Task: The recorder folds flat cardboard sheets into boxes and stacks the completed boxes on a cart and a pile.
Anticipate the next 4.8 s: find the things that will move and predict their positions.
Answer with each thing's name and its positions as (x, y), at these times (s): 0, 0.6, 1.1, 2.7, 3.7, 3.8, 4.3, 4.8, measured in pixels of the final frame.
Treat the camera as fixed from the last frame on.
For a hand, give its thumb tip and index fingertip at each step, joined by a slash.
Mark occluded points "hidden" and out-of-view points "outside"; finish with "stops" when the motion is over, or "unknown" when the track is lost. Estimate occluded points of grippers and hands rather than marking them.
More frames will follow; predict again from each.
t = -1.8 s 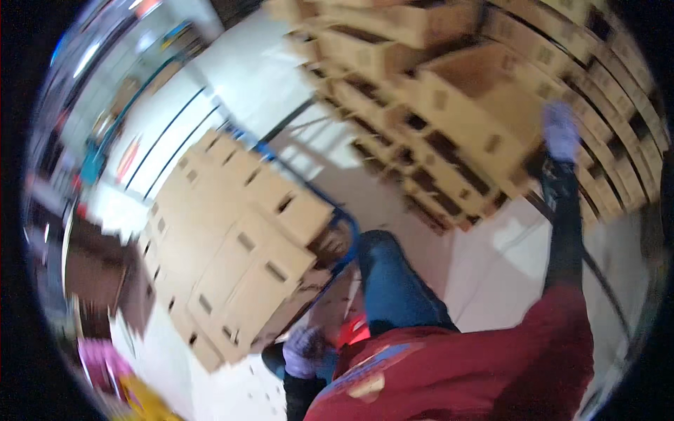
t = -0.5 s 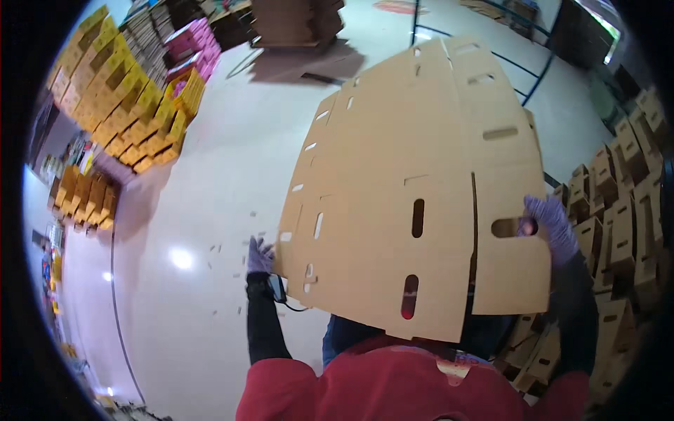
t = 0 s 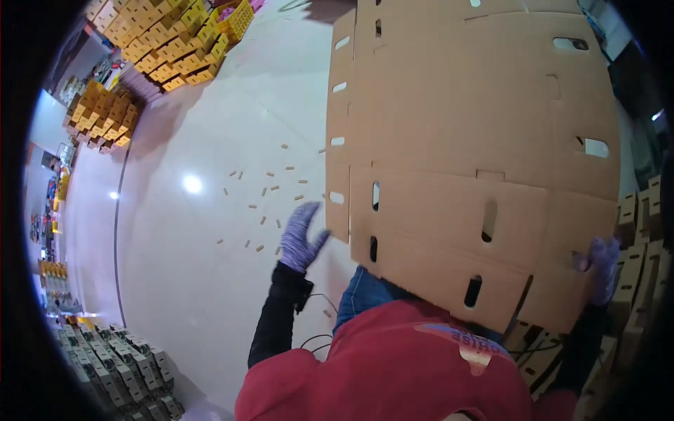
slotted brown cardboard box blank: (469, 142) (490, 177) (524, 203) (517, 195) (503, 184) (502, 184) (499, 182) (511, 189)
left hand: (332, 235)/(317, 209) (344, 188)/(335, 167) (395, 212)/(422, 178) (473, 225)/(504, 187) (186, 293)/(189, 292) (172, 288)/(177, 287) (259, 22)/(282, 6) (377, 161)/(388, 148)
right hand: (599, 238)/(593, 233) (568, 294)/(563, 299) (549, 286)/(563, 266) (544, 245)/(554, 243) (545, 249)/(557, 245) (544, 249)/(557, 245) (567, 251)/(573, 249) (556, 247)/(564, 249)

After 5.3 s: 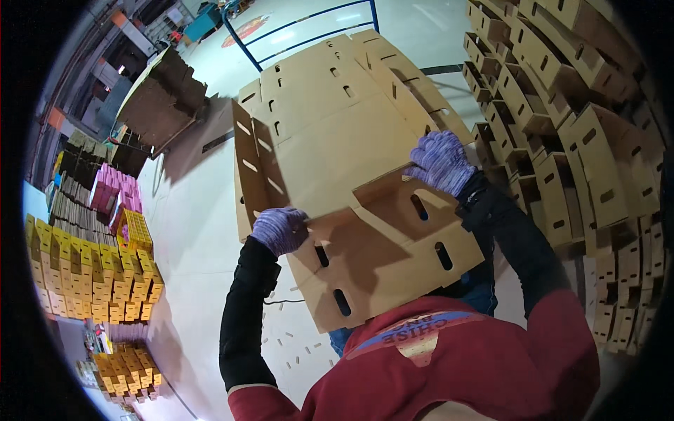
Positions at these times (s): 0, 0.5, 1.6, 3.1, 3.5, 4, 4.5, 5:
slotted brown cardboard box blank: (332, 168) (337, 158) (357, 132) (319, 125) (317, 122) (324, 123) (309, 127) (327, 111)
left hand: (302, 229)/(302, 217) (316, 215)/(321, 185) (346, 200)/(360, 183) (249, 206)/(244, 205) (319, 207)/(296, 167) (328, 236)/(314, 197) (346, 262)/(326, 219) (307, 227)/(284, 200)
right hand: (409, 174)/(420, 158) (405, 172)/(417, 159) (466, 201)/(468, 165) (415, 123)/(429, 116) (402, 117)/(398, 93) (388, 174)/(390, 168) (406, 199)/(402, 185) (430, 155)/(430, 133)

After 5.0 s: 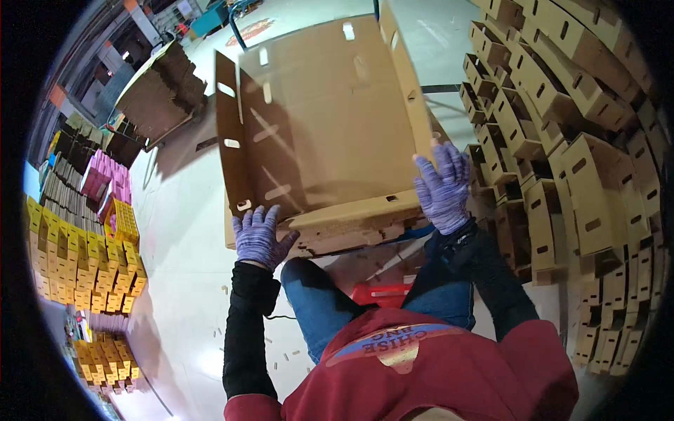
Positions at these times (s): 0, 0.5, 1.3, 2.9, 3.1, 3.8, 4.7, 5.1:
slotted brown cardboard box blank: (324, 126) (316, 155) (329, 202) (325, 178) (325, 175) (326, 151) (313, 165) (312, 157)
left hand: (294, 237)/(275, 208) (405, 165)/(388, 125) (229, 265)/(232, 246) (334, 199)/(337, 187) (335, 199)/(340, 189) (308, 191)/(319, 176) (239, 230)/(245, 230) (291, 226)/(260, 188)
right hand: (420, 178)/(423, 156) (416, 248)/(414, 239) (492, 178)/(492, 161) (441, 199)/(451, 181) (454, 255)/(453, 236) (392, 160)/(402, 138) (405, 152)/(422, 141) (401, 150)/(424, 132)

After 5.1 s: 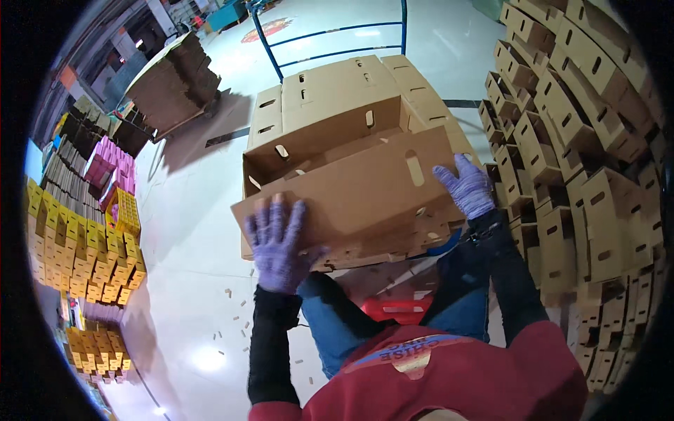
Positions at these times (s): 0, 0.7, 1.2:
slotted brown cardboard box blank: (342, 174) (341, 180) (351, 222)
left hand: (315, 246)/(286, 205) (329, 269)/(320, 235) (348, 304)/(325, 262)
right hand: (434, 172)/(455, 153) (400, 203)/(401, 200) (413, 237)/(411, 222)

